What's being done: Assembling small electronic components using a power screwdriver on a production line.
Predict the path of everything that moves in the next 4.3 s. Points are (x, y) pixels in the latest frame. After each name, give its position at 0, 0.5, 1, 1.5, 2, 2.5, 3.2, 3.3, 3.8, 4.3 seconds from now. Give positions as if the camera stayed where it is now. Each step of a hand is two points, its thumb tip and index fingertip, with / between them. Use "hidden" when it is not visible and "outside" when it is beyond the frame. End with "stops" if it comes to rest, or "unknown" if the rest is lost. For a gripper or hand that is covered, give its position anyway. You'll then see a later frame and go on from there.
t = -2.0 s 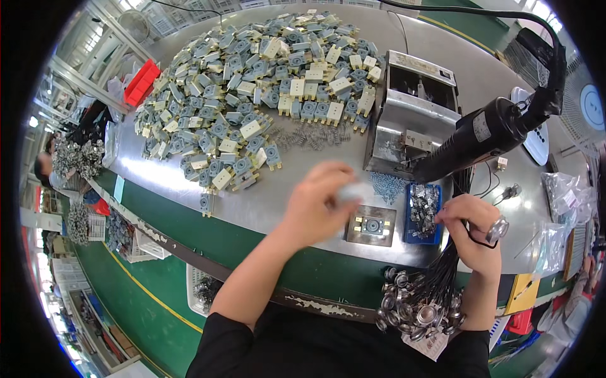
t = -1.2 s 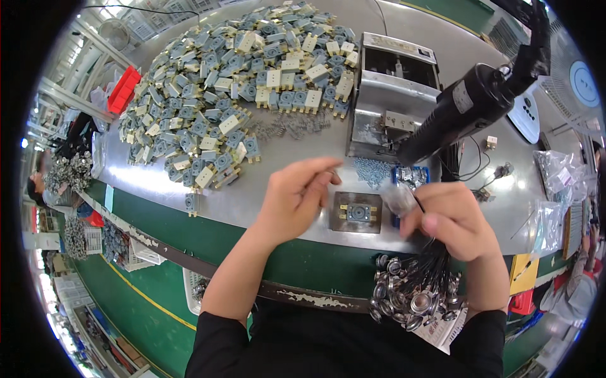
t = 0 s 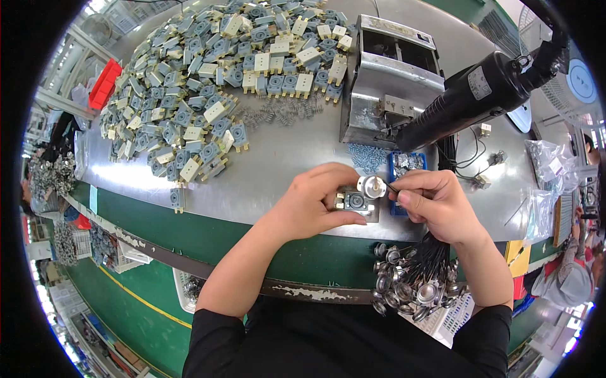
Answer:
black electric screwdriver: (464, 100) (464, 100) (464, 100) (464, 100) (464, 100) (464, 100) (464, 100) (464, 100) (464, 100) (489, 66)
round metal capsule with black lead: (373, 187) (359, 201) stops
right hand: (396, 199)/(386, 193) (382, 204)/(376, 199) (389, 209)/(380, 200) (395, 198)/(380, 191) (396, 195)/(381, 185) (387, 189)/(376, 187) (378, 195)/(373, 183) (378, 196)/(373, 183) (491, 146)/(496, 83) (547, 77)/(454, 21)

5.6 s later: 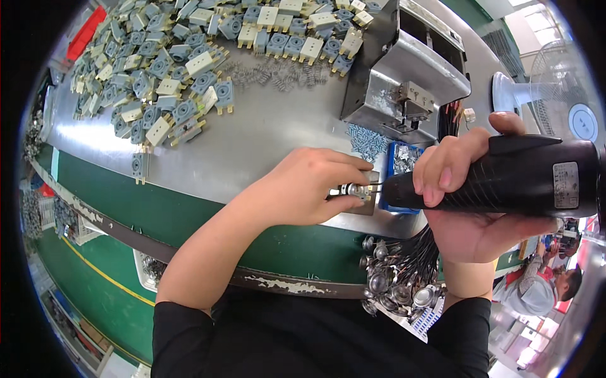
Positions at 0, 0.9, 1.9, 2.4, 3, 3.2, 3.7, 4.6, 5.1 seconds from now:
black electric screwdriver: (497, 177) (477, 207) (517, 90) (513, 98) (473, 156) (469, 152) (462, 177) (484, 114) (505, 115)
round metal capsule with black lead: (354, 190) (356, 189) (352, 189) (350, 189) (355, 187) (354, 186) (351, 187) (355, 205) (349, 201)
grey-blue switch housing with brass tabs: (348, 191) (351, 190) (347, 190) (344, 190) (350, 188) (349, 188) (349, 194) (348, 206) (341, 203)
right hand: (565, 246)/(486, 87) (539, 281)/(477, 118) (577, 128)/(503, 40) (582, 135)/(492, 41) (559, 225)/(443, 64) (548, 227)/(432, 70) (535, 243)/(414, 98) (519, 160)/(494, 64) (366, 231)/(367, 189)

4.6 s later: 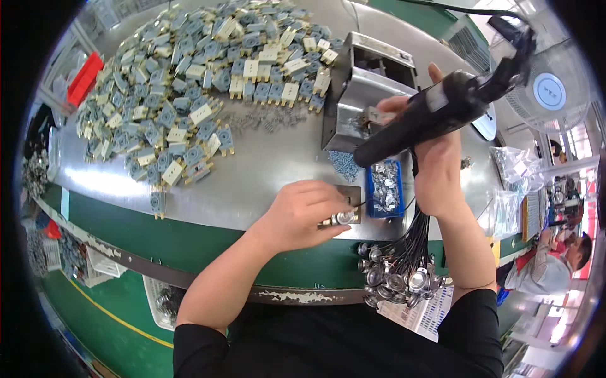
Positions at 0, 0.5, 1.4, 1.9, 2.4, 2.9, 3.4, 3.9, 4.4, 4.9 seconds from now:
black electric screwdriver: (424, 117) (443, 113) stops
round metal capsule with black lead: (345, 217) (336, 213) (420, 154) (448, 132) stops
grey-blue switch housing with brass tabs: (339, 219) (330, 216) (418, 156) (447, 135) stops
round metal capsule with black lead: hidden hidden hidden hidden (395, 270) (413, 261) (378, 256) (352, 207) (347, 230) (349, 214)
left hand: (343, 222)/(346, 207) (339, 224)/(340, 208) (337, 243)/(345, 223) (346, 250)/(350, 236) (395, 300)/(401, 266) (402, 285)/(409, 244) (380, 263)/(378, 247) (365, 222)/(353, 183) (348, 234)/(348, 220) (350, 229)/(355, 206)
right hand: (448, 143)/(432, 73) (356, 235)/(349, 200) (489, 112)/(490, 114) (440, 165)/(441, 169) (423, 211)/(428, 210) (410, 244)/(409, 240) (486, 203)/(477, 203) (384, 218)/(383, 207) (378, 229)/(378, 223) (382, 225)/(383, 221)

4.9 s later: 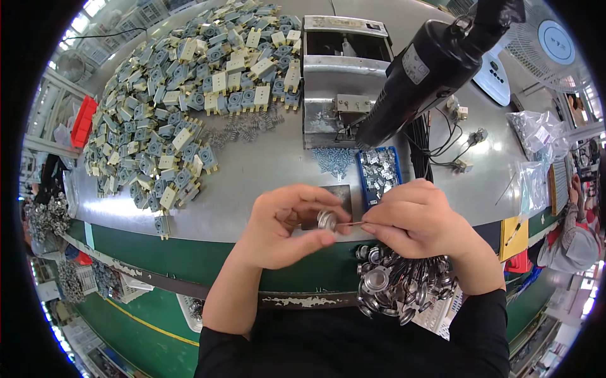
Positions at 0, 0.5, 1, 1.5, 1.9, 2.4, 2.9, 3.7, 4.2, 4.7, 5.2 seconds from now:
round metal capsule with black lead: (327, 222) (349, 225) (352, 231) (336, 242) (338, 227) (327, 191) (336, 219) (337, 201) stops
grey-blue switch housing with brass tabs: (207, 158) (207, 158) (207, 158) (207, 158) (207, 158) (207, 158) (207, 158) (207, 158) (202, 161) (249, 209) (253, 230)
left hand: (332, 237)/(336, 211) (344, 231)/(361, 210) (346, 236)/(363, 207) (338, 268)/(331, 224) (346, 243)/(327, 224) (321, 191)/(325, 187) (324, 202)/(343, 231) (335, 203)/(342, 192) (224, 183)/(209, 161) (259, 216)/(245, 202) (271, 239)/(233, 197)
right hand: (369, 230)/(367, 226) (376, 227)/(379, 223) (371, 229)/(384, 224) (355, 240)/(360, 236) (355, 223)/(364, 225) (355, 214)/(339, 190) (368, 218)/(350, 203) (365, 202)/(345, 187) (384, 187)/(382, 168) (394, 191)/(390, 186) (394, 190)/(395, 185)

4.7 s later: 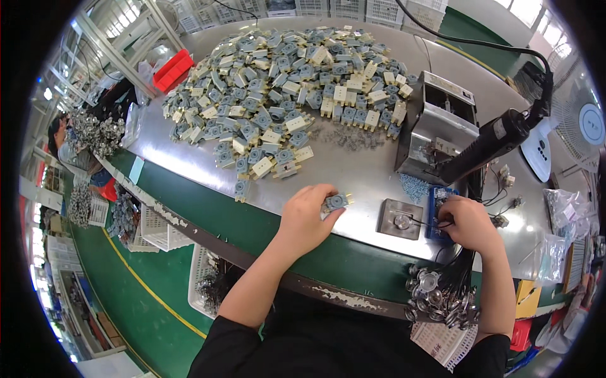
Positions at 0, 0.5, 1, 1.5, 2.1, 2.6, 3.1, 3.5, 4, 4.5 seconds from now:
round metal capsule with black lead: (401, 221) (401, 223) (453, 200) (474, 207) (450, 215) (450, 214) (447, 213) (442, 212) (444, 214) (455, 209)
grey-blue switch housing with brass tabs: (335, 202) (351, 213) (353, 201) (398, 213) (400, 219) stops
left hand: (338, 212)/(334, 195) (356, 228)/(345, 181) (359, 202)/(365, 171) (406, 220)/(412, 196) (395, 231)/(401, 218) (386, 179)/(383, 169) (388, 182)/(385, 176) (326, 154)/(325, 145) (345, 157)/(344, 147) (395, 221)/(401, 211)
right hand: (448, 225)/(446, 220) (447, 225)/(449, 221) (466, 209)/(464, 201) (466, 211)/(464, 207) (460, 224)/(457, 214) (463, 227)/(458, 224) (460, 224)/(456, 224) (457, 224)/(452, 223) (456, 224)/(454, 223) (465, 214)/(455, 210)

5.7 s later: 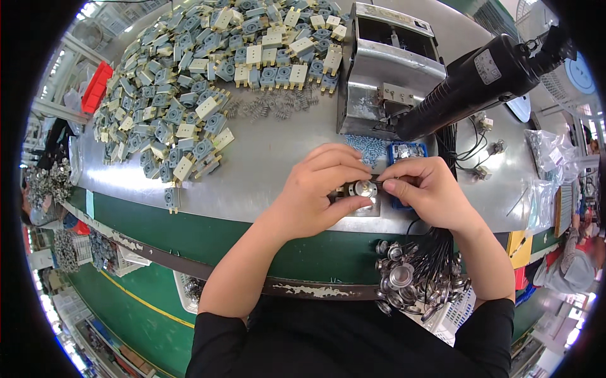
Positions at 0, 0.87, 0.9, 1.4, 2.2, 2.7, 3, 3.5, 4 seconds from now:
black electric screwdriver: (469, 86) (469, 86) (469, 86) (469, 86) (469, 86) (469, 86) (469, 86) (469, 86) (487, 53)
left hand: (361, 204)/(366, 179) (357, 208)/(361, 189) (357, 208)/(361, 189) (357, 207)/(361, 188) (360, 207)/(359, 188) (359, 208)/(359, 186) (360, 207)/(362, 185) (357, 208)/(364, 189) (356, 210)/(364, 191)
right hand: (385, 187)/(380, 183) (385, 191)/(380, 186) (385, 191)/(380, 185) (386, 189)/(377, 182) (384, 195)/(371, 184) (377, 188)/(364, 168) (376, 188)/(367, 167) (513, 124)/(458, 55) (560, 76)/(465, 13)

